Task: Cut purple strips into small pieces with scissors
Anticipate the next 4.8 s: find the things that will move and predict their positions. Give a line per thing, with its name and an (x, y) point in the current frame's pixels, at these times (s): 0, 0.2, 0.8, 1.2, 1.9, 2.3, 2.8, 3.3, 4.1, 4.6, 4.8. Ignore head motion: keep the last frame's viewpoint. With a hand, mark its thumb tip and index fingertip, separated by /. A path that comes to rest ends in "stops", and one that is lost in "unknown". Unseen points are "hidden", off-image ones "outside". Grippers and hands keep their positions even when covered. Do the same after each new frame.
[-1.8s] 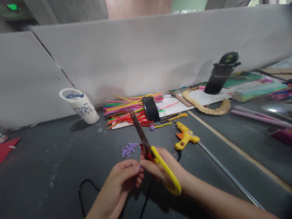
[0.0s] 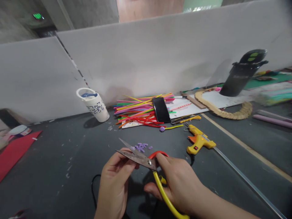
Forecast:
scissors with yellow and red handles: (152, 165) (152, 165) (151, 164) (153, 161) (157, 153) (159, 144) (166, 134) (162, 138) (159, 143) (151, 148) (150, 153)
small purple strip piece: (134, 152) (134, 151) (133, 150) (134, 156) (136, 156) (127, 146) (129, 149) hidden hidden hidden hidden
small purple strip piece: hidden hidden hidden hidden hidden hidden hidden (135, 143) (147, 150) hidden hidden
left hand: (136, 160)/(133, 155) (136, 159)/(133, 154) (136, 160)/(134, 154) (135, 158)/(134, 157) (133, 155)/(134, 159) (128, 145)/(127, 150) (126, 147)/(130, 149) (134, 143)/(139, 141) (147, 148)/(147, 152) (146, 161)/(145, 160) (144, 165)/(147, 162)
right hand: (142, 189)/(156, 170) (142, 189)/(156, 170) (142, 189)/(156, 170) (145, 174)/(159, 171) (152, 163)/(159, 167) (155, 154)/(163, 159) (159, 142)/(168, 150) (157, 146)/(166, 151) (156, 153)/(162, 155) (150, 159)/(150, 158) (149, 163)/(149, 162)

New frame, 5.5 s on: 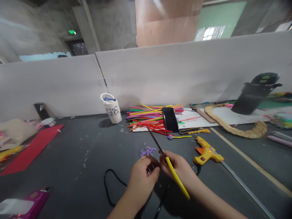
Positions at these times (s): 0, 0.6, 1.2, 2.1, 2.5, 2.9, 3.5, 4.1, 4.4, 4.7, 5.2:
scissors with yellow and red handles: (164, 155) (165, 161) (167, 165) (172, 164) (174, 161) (173, 151) (167, 158) (160, 170) stops
small purple strip piece: hidden hidden (145, 156) (158, 171) (150, 161) (155, 162) (148, 158) (145, 158) stops
left hand: (157, 168)/(161, 169) (156, 173)/(160, 169) (147, 157)/(146, 158) (155, 173)/(160, 178) (150, 162)/(149, 165) (155, 166)/(156, 167) (149, 159)/(149, 160) (149, 163)/(144, 161) (150, 163)/(143, 160) stops
right hand: (161, 164)/(164, 167) (164, 170)/(165, 171) (156, 179)/(163, 167) (161, 170)/(162, 171) (163, 167)/(169, 174) (165, 164)/(167, 164) (158, 170)/(163, 164) (152, 183)/(162, 173) (151, 186)/(161, 175) stops

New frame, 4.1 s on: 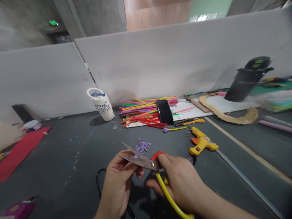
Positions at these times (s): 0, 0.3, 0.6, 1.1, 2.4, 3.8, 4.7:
right hand: (146, 181)/(156, 169) (145, 184)/(156, 171) (145, 187)/(156, 171) (145, 185)/(156, 171) (144, 188)/(156, 171) (142, 189)/(156, 170) (143, 184)/(157, 170)

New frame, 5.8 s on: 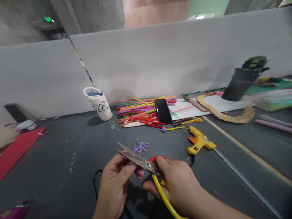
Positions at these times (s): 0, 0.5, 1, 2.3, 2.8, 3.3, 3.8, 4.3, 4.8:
scissors with yellow and red handles: (151, 167) (151, 167) (151, 166) (150, 167) (152, 163) (157, 155) (155, 157) (158, 159) (161, 160)
small purple strip piece: (134, 156) (133, 156) (130, 157) (132, 156) (135, 153) (141, 158) (146, 164) (151, 169) (151, 175)
left hand: (137, 162)/(136, 161) (137, 162)/(133, 158) (133, 161)/(131, 162) (135, 160)/(133, 160) (134, 159)/(134, 160) (146, 167)/(149, 169) (149, 172)/(154, 175) (153, 171)/(154, 172) (154, 175)/(154, 173)
right hand: (141, 184)/(156, 173) (140, 190)/(153, 171) (141, 189)/(154, 168) (140, 190)/(156, 171) (143, 185)/(157, 170) (153, 167)/(154, 169) (156, 168)/(156, 171) (154, 166)/(154, 169) (152, 169)/(154, 170)

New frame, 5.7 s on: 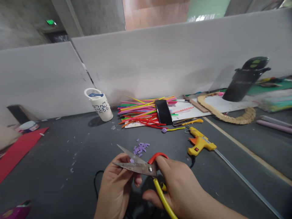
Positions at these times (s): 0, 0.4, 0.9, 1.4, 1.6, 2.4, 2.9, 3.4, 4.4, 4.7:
small purple strip piece: (132, 161) (131, 159) (131, 159) (133, 158) (133, 157) (133, 155) stops
right hand: (141, 196)/(153, 173) (140, 196)/(153, 174) (140, 196)/(154, 176) (144, 184)/(156, 179) (141, 191)/(154, 177) (142, 190)/(155, 174) (142, 189)/(154, 174) (141, 189)/(155, 172) (142, 188)/(155, 172) (144, 180)/(158, 173)

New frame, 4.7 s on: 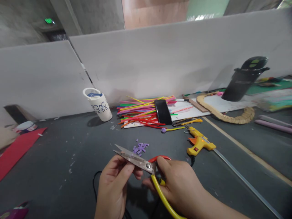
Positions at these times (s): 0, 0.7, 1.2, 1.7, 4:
scissors with yellow and red handles: (150, 167) (152, 164) (164, 159) (151, 153) (127, 143)
small purple strip piece: (133, 154) (134, 153) (151, 170) (154, 176) (128, 151)
left hand: (134, 162)/(134, 160) (133, 160)/(134, 162) (148, 173)/(151, 180) (155, 177)/(153, 180) (131, 153)/(128, 153)
right hand: (143, 181)/(158, 174) (144, 185)/(156, 171) (155, 169)/(155, 171) (158, 169)/(153, 158) (165, 128)/(164, 126)

